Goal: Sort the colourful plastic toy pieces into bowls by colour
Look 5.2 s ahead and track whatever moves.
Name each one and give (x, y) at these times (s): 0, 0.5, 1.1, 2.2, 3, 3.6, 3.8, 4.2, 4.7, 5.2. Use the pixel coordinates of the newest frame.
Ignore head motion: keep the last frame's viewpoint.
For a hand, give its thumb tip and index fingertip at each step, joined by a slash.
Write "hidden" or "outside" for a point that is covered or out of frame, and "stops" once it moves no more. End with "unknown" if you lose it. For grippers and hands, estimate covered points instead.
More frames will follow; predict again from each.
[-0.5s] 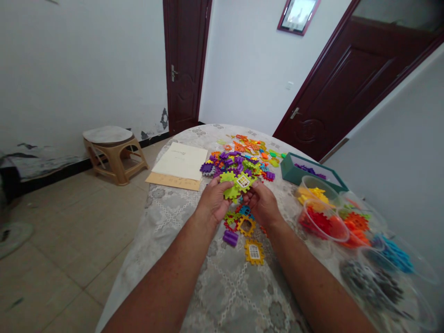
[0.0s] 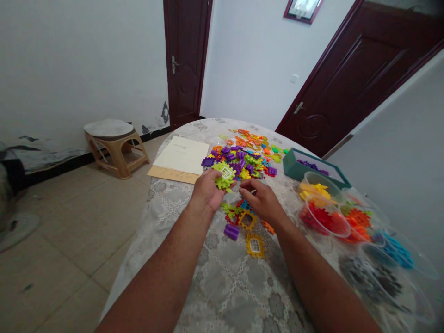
bunch of lime green toy pieces: (223, 177) (222, 175) (237, 183) (244, 186) (379, 196) (360, 204) stops
small lime green toy piece: (230, 210) (226, 207) (244, 178) hidden hidden hidden hidden hidden hidden hidden
left hand: (225, 176)/(220, 168) (222, 175)/(218, 167) (238, 180)/(234, 171) (241, 172)/(248, 174) (240, 175)/(234, 174) (240, 172)/(234, 172) (240, 169)/(233, 171) (237, 173)/(231, 172) (241, 210)/(241, 197) (241, 231)/(248, 213)
right hand: (241, 191)/(240, 190) (232, 211)/(229, 210) (243, 182)/(244, 178) unknown

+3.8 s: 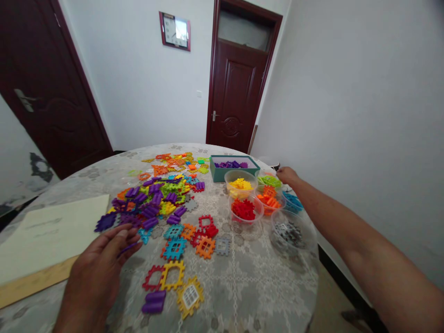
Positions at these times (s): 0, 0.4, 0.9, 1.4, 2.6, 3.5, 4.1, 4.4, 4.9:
small red toy piece: (212, 230) (212, 230) (212, 230) (210, 231) (240, 204) hidden hidden hidden hidden
grey square toy piece: (223, 245) (223, 245) (223, 245) (223, 245) (223, 245) (222, 246) (285, 207) hidden hidden
purple ridged toy piece: (154, 302) (154, 302) (154, 302) (154, 302) (154, 302) (154, 302) (154, 302) (154, 302) (166, 275)
left hand: (129, 229)/(128, 232) (131, 232)/(131, 230) (158, 271)/(161, 249) (167, 298)/(175, 262) (172, 266)/(177, 253) (171, 301)/(177, 274) (165, 292)/(173, 271) (165, 285)/(171, 272) (167, 282)/(169, 273)
right hand: (277, 178)/(274, 177) (277, 176)/(271, 174) (211, 252)/(205, 240) (209, 243)/(203, 231) (237, 208)/(236, 197) (221, 253)/(221, 241) (280, 208)/(276, 202) (278, 215)/(277, 209) (192, 263)/(188, 259)

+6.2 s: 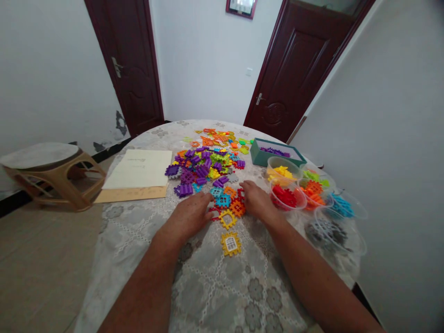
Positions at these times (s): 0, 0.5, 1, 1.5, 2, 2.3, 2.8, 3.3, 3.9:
red square frame piece: (241, 193) (247, 195) (289, 184) hidden hidden hidden hidden hidden hidden
orange lattice square piece: (237, 208) (237, 208) (237, 208) (238, 213) (237, 209) (242, 195) (242, 193) (242, 186) (236, 192)
blue lattice square piece: (223, 201) (223, 201) (222, 199) (220, 198) (217, 192) (210, 190) (205, 194) (201, 195) (205, 195)
left hand: (211, 213)/(214, 204) (215, 212)/(218, 203) (221, 208)/(218, 203) (219, 204)/(217, 203) (215, 199)/(214, 202) (205, 193)/(204, 195) (198, 194)/(198, 197) (196, 193)/(196, 194) (199, 194)/(198, 193)
right hand: (249, 196)/(240, 185) (252, 192)/(249, 190) (290, 183)/(288, 178) (241, 223)/(232, 208) (242, 213)/(235, 211) (245, 196)/(246, 204) (246, 192)/(243, 193) (247, 188)/(244, 188) (231, 200)/(231, 192)

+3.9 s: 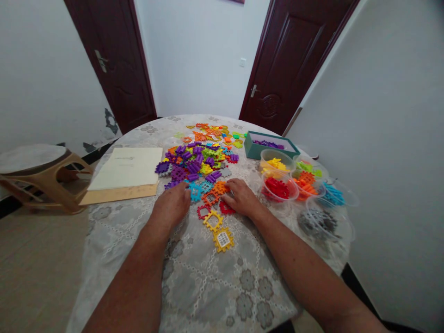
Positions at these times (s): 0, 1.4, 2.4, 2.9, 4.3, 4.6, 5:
orange lattice square piece: (224, 187) (264, 166) hidden hidden hidden hidden hidden
orange square toy piece: (219, 189) (247, 170) hidden hidden hidden hidden hidden
red lattice square piece: (226, 208) (226, 208) (226, 208) (226, 208) (232, 196) stops
left hand: (188, 191)/(188, 191) (186, 188)/(186, 187) (189, 189)/(189, 187) (188, 189)/(189, 188) (197, 216)/(198, 209) (201, 217)/(200, 213) (195, 212)/(197, 207)
right hand: (222, 196)/(222, 188) (258, 171)/(254, 161) (297, 172)/(296, 175) (307, 165)/(303, 164) (233, 199)/(235, 200) (233, 203)/(235, 202) (233, 204)/(233, 203)

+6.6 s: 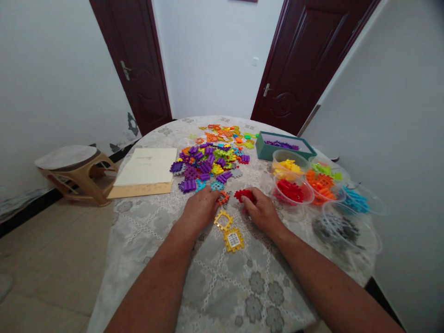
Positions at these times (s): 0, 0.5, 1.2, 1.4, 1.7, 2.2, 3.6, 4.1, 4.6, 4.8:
red lattice square piece: (243, 195) (243, 193) (236, 199) (238, 199) (275, 175) (282, 184) hidden hidden hidden hidden
red arched frame piece: (242, 197) (242, 195) (235, 201) (237, 202) (274, 177) (282, 185) hidden hidden hidden hidden
orange-red frame piece: (223, 198) (223, 191) (231, 196) (236, 196) (273, 173) (282, 181) hidden hidden hidden hidden
yellow arched frame piece: (223, 220) (223, 220) (223, 220) (223, 220) (223, 220) (222, 221) (226, 205) (231, 207) (252, 193) (278, 165)
yellow piece with white window: (233, 240) (233, 240) (233, 240) (233, 240) (233, 240) (233, 240) (234, 213) (233, 211) (252, 195) (278, 167)
left hand: (218, 202)/(219, 201) (218, 192)/(220, 192) (225, 197)/(228, 200) (228, 198)/(228, 200) (216, 211)/(221, 202) (216, 226)/(222, 216) (223, 213)/(231, 202) (233, 214)/(239, 203) (224, 200)/(227, 190) (217, 191)/(219, 185)
right hand: (242, 198)/(241, 197) (241, 196)/(239, 194) (238, 210)/(230, 196) (238, 205)/(233, 199) (274, 183)/(279, 165) (282, 184)/(284, 177) (234, 211)/(241, 210) (235, 209)/(237, 202) (256, 192)/(256, 191) (282, 165)/(282, 164)

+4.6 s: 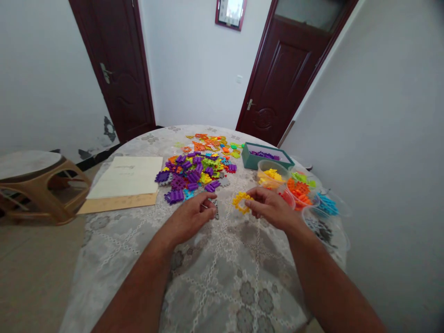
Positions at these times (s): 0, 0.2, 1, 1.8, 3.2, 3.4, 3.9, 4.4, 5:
yellow arched frame piece: (242, 202) (265, 174) hidden hidden hidden hidden hidden hidden hidden
yellow piece with white window: (242, 203) (265, 176) hidden hidden hidden hidden hidden hidden hidden
blue lattice square piece: (192, 200) (192, 200) (192, 200) (196, 201) (205, 212) (204, 213) (204, 214) (197, 201) (206, 206)
left hand: (215, 209)/(218, 199) (208, 201)/(209, 195) (187, 194)/(190, 190) (192, 207)/(192, 200) (198, 219)/(205, 203) (199, 221)/(202, 205) (198, 222)/(201, 212) (191, 209)/(199, 192) (200, 207)/(207, 195)
right hand: (246, 200)/(245, 200) (268, 175)/(268, 173) (246, 181)/(242, 179) (223, 214)/(219, 203) (229, 209)/(221, 198) (217, 205)/(211, 193) (218, 207)/(213, 200) (221, 196)/(219, 199) (214, 197)/(212, 205)

